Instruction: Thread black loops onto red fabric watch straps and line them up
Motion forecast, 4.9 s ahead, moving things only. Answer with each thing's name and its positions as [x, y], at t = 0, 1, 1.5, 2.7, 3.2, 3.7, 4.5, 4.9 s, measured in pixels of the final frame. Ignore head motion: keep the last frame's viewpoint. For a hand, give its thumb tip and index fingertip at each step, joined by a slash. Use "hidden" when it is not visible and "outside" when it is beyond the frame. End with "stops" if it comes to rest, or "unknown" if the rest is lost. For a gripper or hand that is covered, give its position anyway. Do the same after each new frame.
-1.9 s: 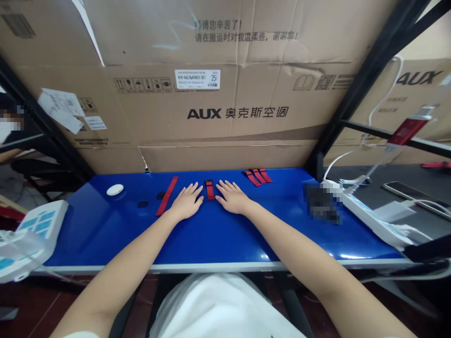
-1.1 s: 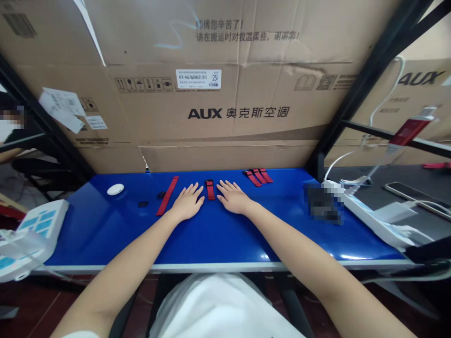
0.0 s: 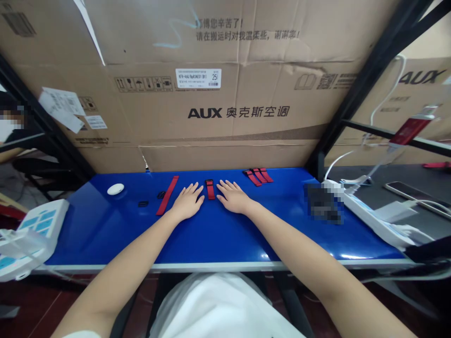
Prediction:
red fabric watch strap: [168, 195] [171, 196] [217, 198] [226, 200] [226, 197] [232, 197] stops
red fabric watch strap: [210, 190] [230, 180] [253, 178] stops
black strap loop: [161, 194] [161, 194] [161, 194] [198, 197] [204, 196] hidden hidden hidden
black strap buckle loop: [142, 203] [142, 203] [142, 203] [142, 203] [142, 203] [162, 201] [193, 198] [206, 196]
black strap buckle loop: [209, 182] [223, 178] [243, 173] hidden hidden hidden hidden hidden

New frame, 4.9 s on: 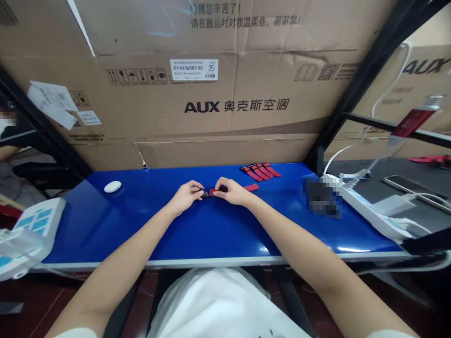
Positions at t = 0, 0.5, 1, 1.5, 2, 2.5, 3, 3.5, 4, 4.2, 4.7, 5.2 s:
red fabric watch strap: [233, 191] [219, 192] [216, 191] [214, 191] [214, 190] [209, 192] [211, 194] [210, 195] [213, 188] [209, 186] [211, 191] [209, 192]
black strap buckle loop: [204, 192] [206, 190] [208, 190] [208, 190] [207, 189] hidden hidden hidden [201, 191] [194, 189] hidden hidden
left hand: [208, 193]/[203, 189] [208, 190]/[208, 184] [208, 190]/[208, 184] [209, 190]/[207, 184] [206, 189]/[205, 184] [211, 195]/[210, 188] [209, 195]/[210, 190] [212, 192]/[210, 189] [203, 191]/[202, 187] [198, 189]/[193, 188] [201, 182]/[196, 186] [208, 188]/[206, 188]
right hand: [214, 192]/[217, 193] [213, 191]/[215, 192] [214, 189]/[215, 191] [213, 188]/[214, 190] [212, 188]/[215, 190] [209, 191]/[209, 189] [214, 192]/[217, 194] [208, 193]/[214, 191] [224, 188]/[222, 185] [223, 189]/[222, 184] [213, 185]/[212, 186] [210, 187]/[213, 193]

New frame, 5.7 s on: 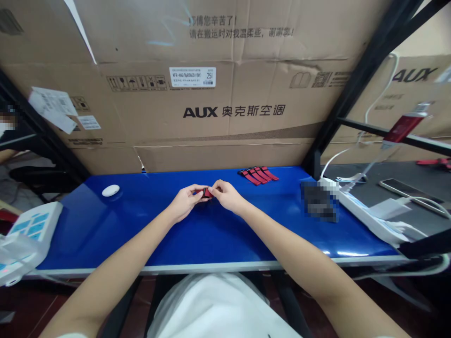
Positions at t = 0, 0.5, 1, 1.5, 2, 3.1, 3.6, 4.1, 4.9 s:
left hand: [206, 193]/[208, 188] [206, 194]/[207, 185] [208, 193]/[208, 184] [210, 198]/[209, 185] [211, 200]/[208, 189] [206, 197]/[201, 192] [199, 198]/[200, 192] [205, 201]/[209, 196] [198, 197]/[196, 187]
right hand: [210, 188]/[213, 193] [210, 186]/[215, 192] [212, 184]/[217, 190] [208, 190]/[211, 193] [208, 195]/[211, 191] [205, 200]/[204, 192] [212, 198]/[207, 189] [215, 195]/[215, 186] [211, 197]/[211, 185]

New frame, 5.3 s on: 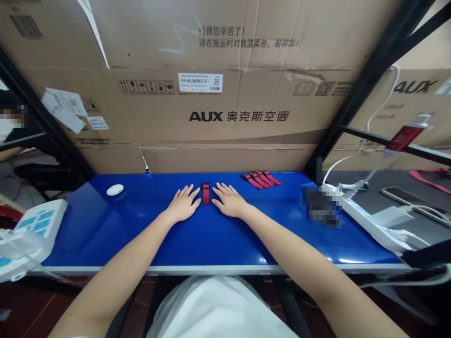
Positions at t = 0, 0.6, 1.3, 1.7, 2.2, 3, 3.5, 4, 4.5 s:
red fabric watch strap: [206, 193] [206, 193] [206, 193] [206, 193] [206, 193] [209, 200] [210, 202] [211, 203] [215, 192]
black strap buckle loop: [206, 185] [206, 185] [206, 185] [206, 185] [206, 185] [221, 197] hidden hidden hidden

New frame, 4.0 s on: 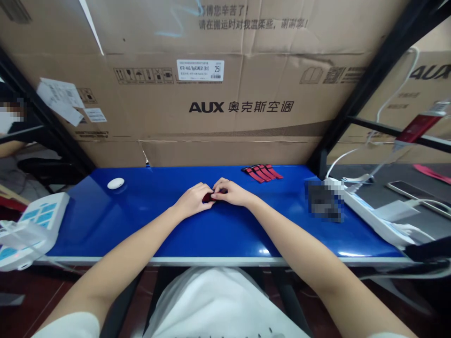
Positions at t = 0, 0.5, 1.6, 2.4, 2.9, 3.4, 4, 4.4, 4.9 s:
red fabric watch strap: [211, 196] [215, 186] [182, 198] [177, 190] stops
red fabric watch strap: [254, 175] [254, 175] [251, 173] [222, 190] [213, 192] [212, 194] [212, 194] [217, 181] [209, 194]
left hand: [213, 201]/[214, 196] [219, 198]/[219, 195] [188, 184]/[182, 188] [163, 187]/[157, 184] [215, 197]/[211, 189] [215, 200]/[216, 193] [212, 199]/[215, 192] [219, 199]/[218, 192] [208, 185]/[211, 195]
right hand: [214, 197]/[217, 197] [217, 187]/[218, 187] [235, 184]/[237, 175] [232, 189]/[220, 178] [221, 194]/[214, 191] [219, 196]/[217, 193] [217, 193]/[218, 194] [217, 181]/[220, 183] [220, 173]/[224, 177]

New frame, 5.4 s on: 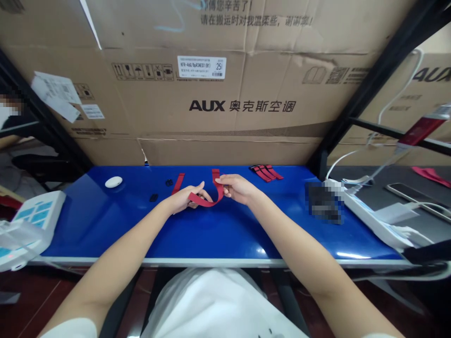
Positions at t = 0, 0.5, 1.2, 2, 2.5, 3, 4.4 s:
red fabric watch strap: [212, 202] [218, 209] [182, 199] [184, 191] stops
red fabric watch strap: [261, 174] [261, 174] [260, 175] [236, 176] [205, 193] [208, 197] [214, 193]
left hand: [205, 182]/[211, 203] [216, 199]/[219, 208] [195, 180]/[189, 190] [152, 181]/[154, 180] [160, 180]/[160, 183] [209, 195]/[208, 191] [213, 203]/[209, 196]
right hand: [215, 181]/[220, 183] [214, 187]/[220, 189] [235, 178]/[235, 171] [232, 184]/[232, 181] [227, 192]/[215, 188] [220, 205]/[210, 210] [220, 189]/[224, 192]

